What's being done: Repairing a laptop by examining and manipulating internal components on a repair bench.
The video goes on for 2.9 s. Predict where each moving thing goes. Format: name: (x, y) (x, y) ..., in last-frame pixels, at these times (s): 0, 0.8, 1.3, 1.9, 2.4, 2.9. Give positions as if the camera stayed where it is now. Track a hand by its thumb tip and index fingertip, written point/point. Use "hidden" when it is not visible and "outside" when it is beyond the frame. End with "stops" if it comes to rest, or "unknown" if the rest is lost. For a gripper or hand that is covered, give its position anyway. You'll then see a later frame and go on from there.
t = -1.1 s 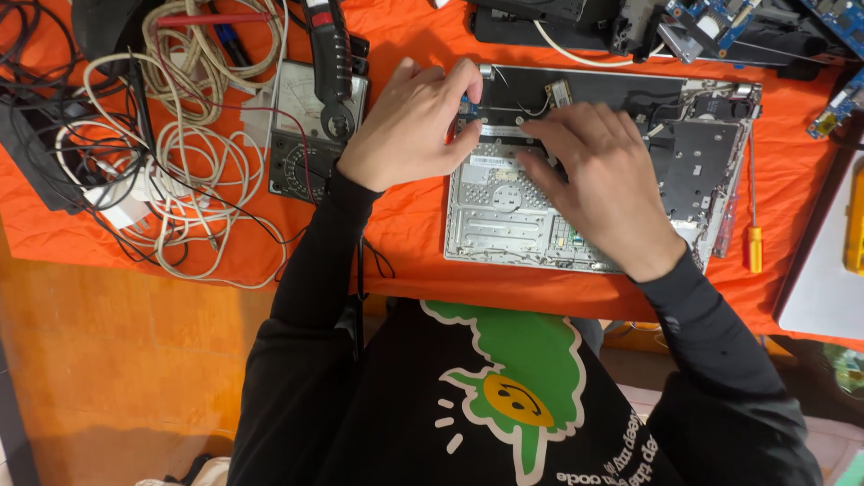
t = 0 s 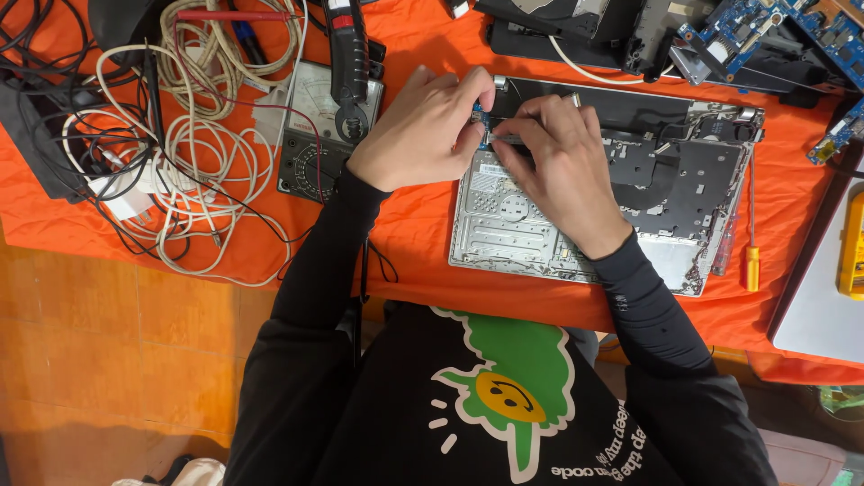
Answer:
small blue circuit board: (481, 123) (481, 119) (482, 117) (487, 112) (500, 102) (502, 105)
white flat ribbon cable: (514, 140) (513, 140) (514, 138) (544, 132) stops
left hand: (472, 125)/(477, 107) (479, 130)/(479, 105) (484, 130)/(481, 101) (494, 127)/(489, 93) (510, 125)/(507, 86) (514, 122)/(506, 82)
right hand: (497, 151)/(505, 133) (498, 149)/(505, 130) (497, 147)/(506, 129) (617, 140)/(625, 119) (650, 205)/(662, 183) (800, 248)/(808, 244)

